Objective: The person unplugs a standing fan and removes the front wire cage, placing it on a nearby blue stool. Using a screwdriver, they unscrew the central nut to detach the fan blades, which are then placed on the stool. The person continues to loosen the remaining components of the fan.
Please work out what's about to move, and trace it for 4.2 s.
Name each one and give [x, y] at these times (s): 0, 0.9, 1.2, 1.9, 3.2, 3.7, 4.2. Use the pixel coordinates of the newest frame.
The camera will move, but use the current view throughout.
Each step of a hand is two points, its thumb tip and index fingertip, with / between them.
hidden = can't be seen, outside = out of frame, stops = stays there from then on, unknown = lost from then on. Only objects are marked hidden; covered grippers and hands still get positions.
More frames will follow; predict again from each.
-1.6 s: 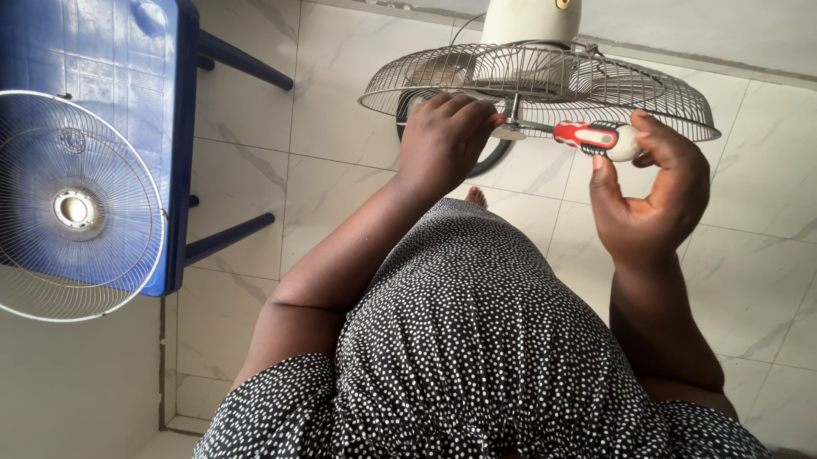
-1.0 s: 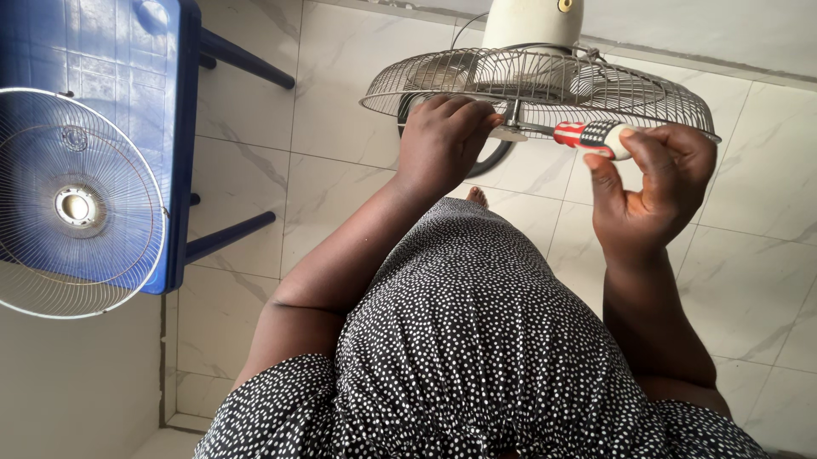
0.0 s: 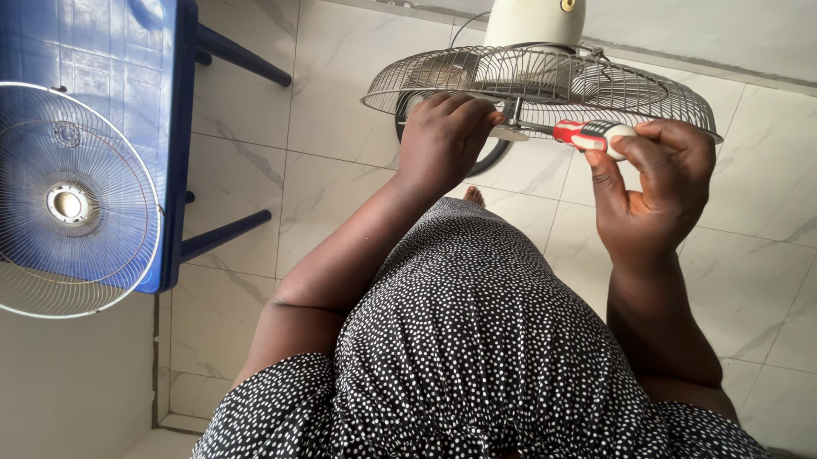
red and white flag-pattern screwdriver: [576, 133] [586, 148] [593, 148] [579, 158] [580, 158] [588, 165] [581, 163]
left hand: [498, 115]/[489, 110] [496, 114]/[488, 110] [494, 113]/[487, 108] [514, 150]/[512, 115] [518, 132]/[515, 133] [513, 136]/[517, 132] [517, 139]/[519, 129]
right hand: [590, 152]/[617, 140] [614, 191]/[617, 153] [621, 180]/[629, 154] [588, 179]/[613, 150] [596, 196]/[614, 162] [612, 202]/[643, 165] [596, 193]/[630, 170]

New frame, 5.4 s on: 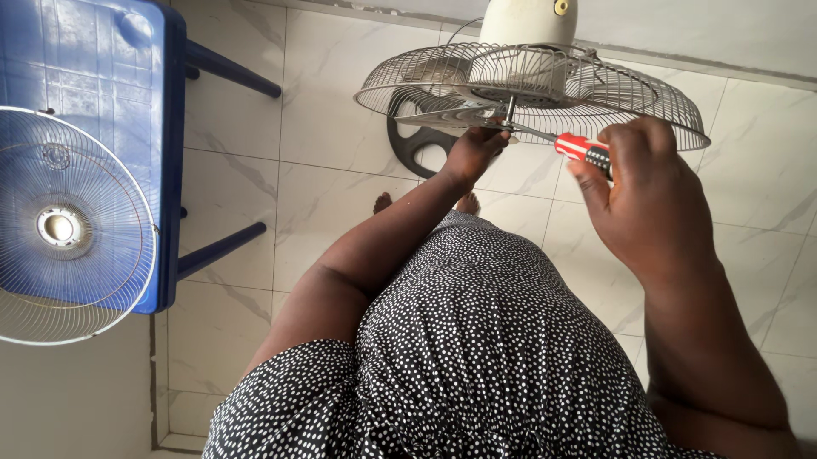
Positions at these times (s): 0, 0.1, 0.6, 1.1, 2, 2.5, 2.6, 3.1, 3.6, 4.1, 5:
red and white flag-pattern screwdriver: [571, 145] [571, 149] [571, 149] [564, 141] [571, 149] [566, 153] [569, 152] [568, 149] [564, 152] [559, 159] [570, 162]
left hand: [507, 134]/[508, 139] [507, 135]/[507, 141] [504, 138]/[507, 136] [505, 136]/[507, 136] [505, 135]/[505, 133] [505, 134]/[506, 136] [504, 134]/[505, 136] [504, 129]/[505, 132] [500, 123]/[502, 131] [493, 125]/[496, 128] [491, 121]/[497, 124]
right hand: [574, 167]/[607, 139] [586, 158]/[611, 139] [583, 165]/[615, 140] [576, 164]/[596, 132] [578, 169]/[613, 141] [579, 191]/[609, 153] [571, 185]/[616, 148] [566, 179]/[615, 141] [564, 181]/[602, 147] [556, 183]/[599, 152] [585, 202]/[601, 170]

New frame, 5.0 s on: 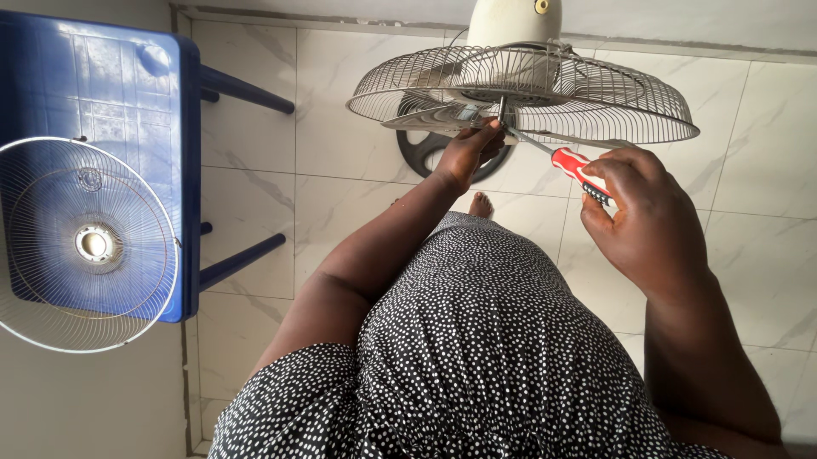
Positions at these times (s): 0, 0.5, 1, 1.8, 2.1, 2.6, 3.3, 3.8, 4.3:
red and white flag-pattern screwdriver: [566, 161] [564, 159] [564, 161] [569, 159] [581, 163] [615, 191] [654, 208] [642, 223] [501, 236]
small metal screw: hidden hidden hidden hidden hidden [501, 138] [507, 157] [486, 189] [352, 250]
left hand: [492, 124]/[500, 127] [491, 141]/[499, 126] [490, 146]/[497, 122] [490, 151]/[491, 120] [482, 160]/[480, 138] [487, 148]/[501, 140] [495, 157]/[508, 151] [473, 187]/[485, 182] [341, 247]/[359, 246]
right hand: [584, 200]/[597, 168] [581, 197]/[594, 167] [583, 199]/[594, 167] [589, 200]/[600, 167] [606, 202]/[621, 174] [652, 233]/[673, 208] [713, 250]/[738, 220] [714, 260]/[733, 228] [577, 256]/[575, 238]

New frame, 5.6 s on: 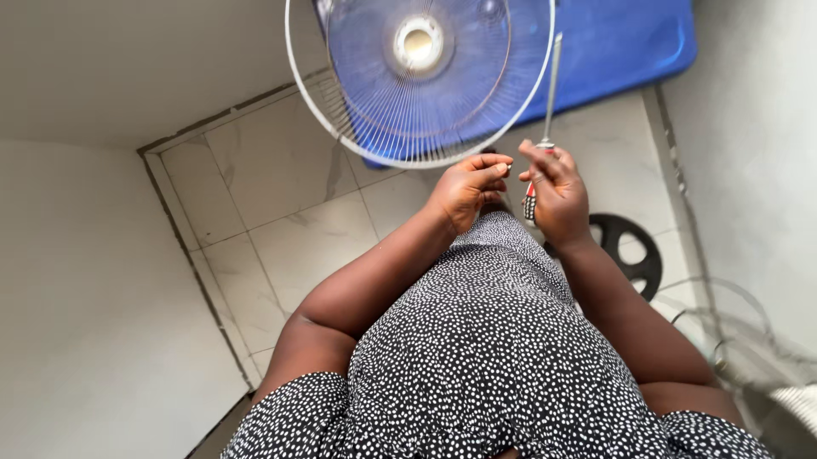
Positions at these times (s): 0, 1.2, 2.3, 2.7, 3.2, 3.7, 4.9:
red and white flag-pattern screwdriver: [545, 143] outside [543, 25] [590, 89] [643, 231] [644, 356] [613, 86]
small metal screw: [509, 167] [427, 29] [491, 0] stops
left hand: [501, 167]/[506, 163] [418, 42]/[421, 22] [488, 64]/[491, 37] [539, 107]/[547, 67] [590, 220]/[615, 186] [626, 342]/[650, 324] [616, 101]/[613, 82]
right hand: [531, 167]/[529, 144] [425, 13]/[427, 8] [523, 43]/[523, 28] [561, 114]/[565, 96] [611, 242]/[629, 228] [620, 356]/[669, 376] [611, 126]/[622, 113]

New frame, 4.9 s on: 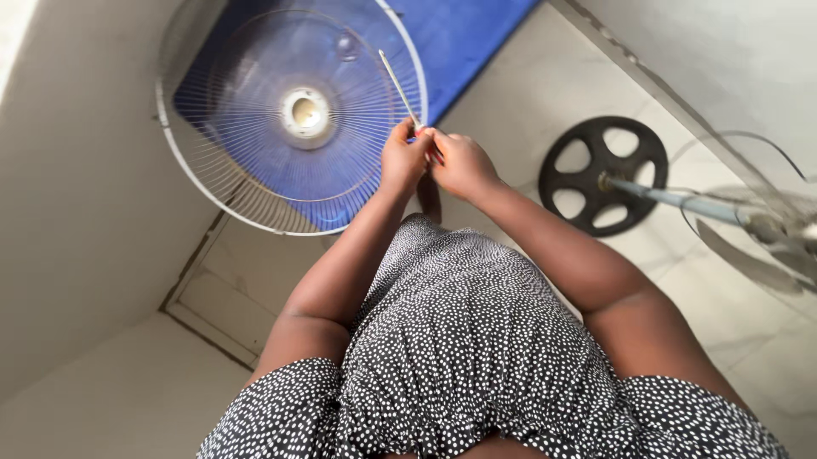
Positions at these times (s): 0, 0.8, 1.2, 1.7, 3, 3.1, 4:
red and white flag-pattern screwdriver: [416, 122] [365, 73] [357, 65] stops
three-blade metal fan propeller: [763, 261] [763, 261] [763, 261] [763, 261] [724, 202] [724, 202] [717, 205]
left hand: [428, 131]/[419, 118] [374, 96]/[375, 90] [411, 93]/[396, 64] [573, 185]/[588, 133] [800, 153]/[801, 136] [796, 151]/[788, 145] [755, 157]/[757, 155]
right hand: [429, 157]/[431, 141] [371, 89]/[371, 77] [413, 96]/[412, 68] [557, 189]/[610, 163] [765, 211]/[765, 208] [770, 211]/[769, 207] [763, 212]/[763, 208]

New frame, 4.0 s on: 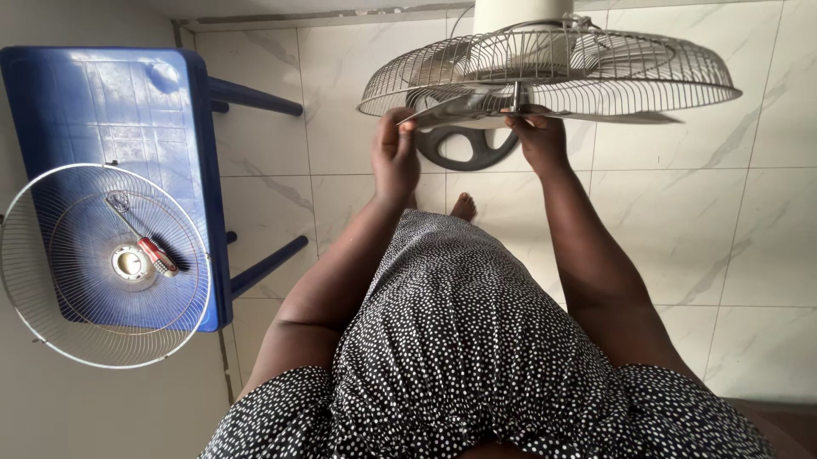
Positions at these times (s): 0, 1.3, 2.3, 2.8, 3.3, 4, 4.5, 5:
three-blade metal fan propeller: [514, 112] [506, 121] [500, 151] [505, 157] [494, 158] [428, 147] [352, 171] [315, 194]
left hand: [409, 121]/[414, 115] [410, 135]/[414, 130] [409, 149]/[407, 145] [407, 151]/[407, 147] [368, 181]/[382, 164] [264, 263]/[279, 250] [209, 333]/[218, 314] [187, 359]/[197, 338]
right hand: [507, 119]/[508, 114] [508, 127]/[507, 119] [513, 161]/[516, 155] [513, 168]/[515, 163] [503, 172]/[505, 163] [389, 207]/[401, 197] [290, 246]/[296, 225] [223, 269]/[231, 255]

